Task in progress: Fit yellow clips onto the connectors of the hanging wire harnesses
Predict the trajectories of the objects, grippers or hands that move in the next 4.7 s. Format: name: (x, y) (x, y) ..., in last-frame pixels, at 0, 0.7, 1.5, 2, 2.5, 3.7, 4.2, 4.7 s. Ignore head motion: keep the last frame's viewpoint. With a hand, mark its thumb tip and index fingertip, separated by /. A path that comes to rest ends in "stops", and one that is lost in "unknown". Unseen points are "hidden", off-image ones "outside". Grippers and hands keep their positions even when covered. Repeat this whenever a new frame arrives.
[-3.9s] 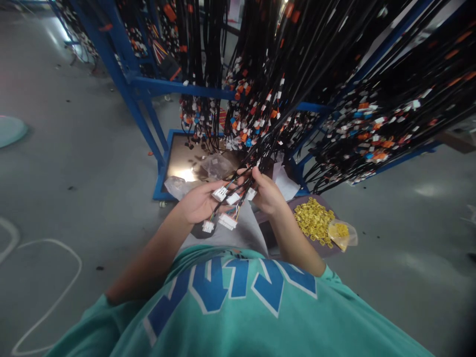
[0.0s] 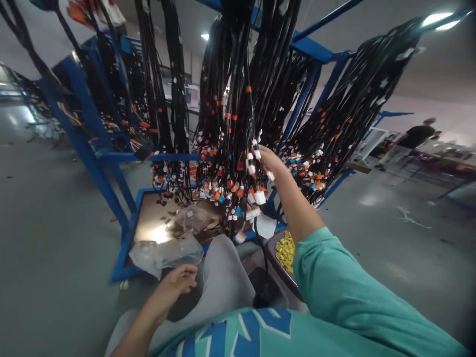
black wire harness with orange, blue and white connectors: (257, 180) (256, 184) (263, 173) (262, 175) (276, 173) (269, 179) (267, 181) (266, 182)
left hand: (197, 273)/(198, 271) (241, 187)/(240, 184) (230, 179)/(230, 177) (228, 182)/(227, 182) (205, 289)/(211, 279) (167, 310)/(182, 279) (163, 316)/(176, 289) (167, 314)/(180, 286)
right hand: (247, 147)/(249, 152) (245, 151)/(250, 151) (256, 139)/(253, 150) (259, 139)/(251, 147) (268, 145)/(262, 158) (264, 145)/(253, 145) stops

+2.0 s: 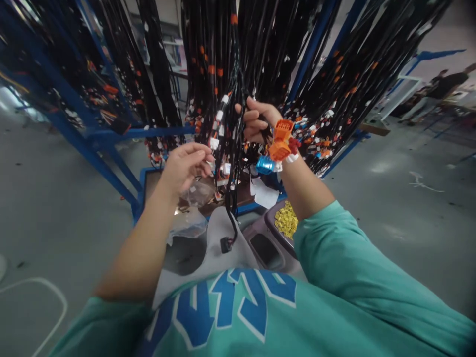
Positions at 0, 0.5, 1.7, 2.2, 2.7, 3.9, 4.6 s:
black wire harness with orange, blue and white connectors: (253, 144) (268, 140) (259, 148) (256, 150) (255, 150) (253, 153) (248, 151)
left hand: (211, 153)/(211, 153) (200, 256)/(207, 247) (165, 273)/(178, 248) (161, 279)/(173, 257) (165, 276)/(177, 254) (227, 98)/(228, 114) (226, 116)/(229, 112)
right hand: (248, 97)/(237, 109) (261, 106)/(255, 124) (257, 106)/(243, 108) (252, 107)/(243, 111) (257, 108)/(243, 109) (242, 132)/(246, 129) (240, 128)/(241, 133)

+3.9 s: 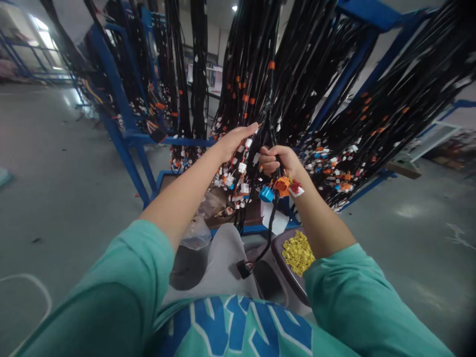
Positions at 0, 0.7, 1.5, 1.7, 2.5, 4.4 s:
black wire harness with orange, blue and white connectors: (274, 177) (269, 174) (261, 179) (267, 179) stops
left hand: (258, 124)/(255, 137) (253, 139)/(257, 136) (257, 143)/(264, 153) (275, 162)/(276, 158) (277, 170)/(284, 166) (273, 172)/(275, 173)
right hand: (267, 155)/(270, 153) (265, 151)/(265, 156) (264, 143)/(259, 152) (269, 141)/(269, 161) (290, 165)/(289, 160) (308, 229)/(309, 229)

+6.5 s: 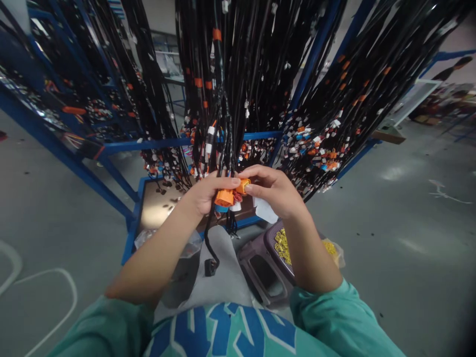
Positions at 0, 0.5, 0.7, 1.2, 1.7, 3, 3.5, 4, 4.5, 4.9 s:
black wire harness with orange, blue and white connectors: (231, 193) (227, 195) (233, 196) (233, 193) (236, 187) hidden hidden (232, 183) (244, 186) (245, 185)
small yellow clip: (245, 185) (243, 187) (243, 186) (243, 184) (246, 179) hidden hidden (246, 167) hidden hidden
small yellow clip: hidden hidden hidden hidden hidden hidden (315, 224) (312, 214) (274, 202) (261, 191)
left hand: (242, 184)/(242, 182) (239, 185)/(240, 186) (243, 187)/(244, 187) (237, 183)/(244, 184) (234, 177)/(244, 174) unknown
right hand: (243, 188)/(241, 179) (242, 188)/(240, 181) (245, 188)/(244, 183) (291, 207)/(292, 205) (334, 242)/(337, 242) (321, 226)/(323, 226) (315, 223)/(316, 222) (308, 221)/(306, 211) (279, 204)/(273, 197) (263, 197)/(256, 189)

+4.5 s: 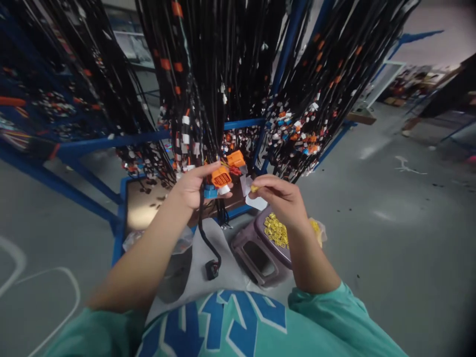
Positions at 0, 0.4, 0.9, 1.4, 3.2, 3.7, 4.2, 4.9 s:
black wire harness with orange, blue and white connectors: (224, 177) (225, 175) (228, 173) (230, 172) (235, 174) (231, 172) (231, 167) (228, 169)
small yellow clip: (254, 188) (237, 179) (230, 177) (232, 176) hidden hidden hidden hidden
left hand: (221, 164)/(226, 167) (222, 164)/(230, 165) (230, 162)/(229, 165) (230, 163)/(231, 166) (235, 161)/(237, 170) (220, 146)/(240, 169) (214, 148)/(244, 159) (212, 155)/(239, 164)
right hand: (258, 190)/(252, 184) (240, 184)/(232, 177) (236, 179)/(227, 175) (236, 176)/(235, 167) (229, 185)/(229, 168) (309, 208)/(305, 202) (297, 246)/(300, 244) (305, 235)/(301, 236)

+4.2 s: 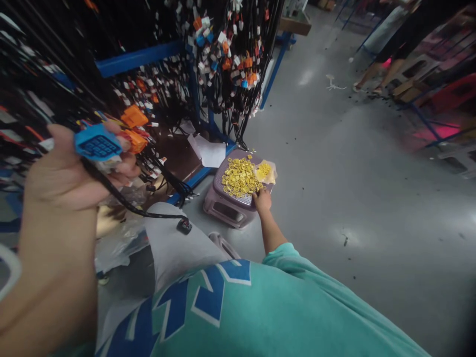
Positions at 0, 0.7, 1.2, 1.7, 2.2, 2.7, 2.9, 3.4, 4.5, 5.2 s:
black wire harness with orange, blue and white connectors: (108, 142) (103, 147) (110, 153) (111, 155) (90, 151) (94, 153) (91, 153) (102, 155) (94, 158) (84, 153)
small yellow clip: hidden hidden (186, 175) (100, 168) (81, 160) (101, 162) (97, 165) hidden hidden hidden
left hand: (42, 112)/(115, 122) (53, 129)/(107, 133) (80, 124)/(107, 140) (96, 142)/(110, 137) (101, 135)/(101, 138) (99, 138)/(86, 148) (102, 140)/(92, 151) (99, 138)/(95, 151) (79, 189)/(90, 158) (4, 200)/(6, 202)
right hand: (254, 193)/(257, 190) (257, 183)/(255, 185) (188, 177)/(184, 165) (110, 171)/(102, 168) (95, 162)/(80, 158) (98, 158)/(92, 138) (96, 158)/(95, 143) (101, 159)/(108, 139) (94, 141)/(116, 123) (89, 141)/(113, 116)

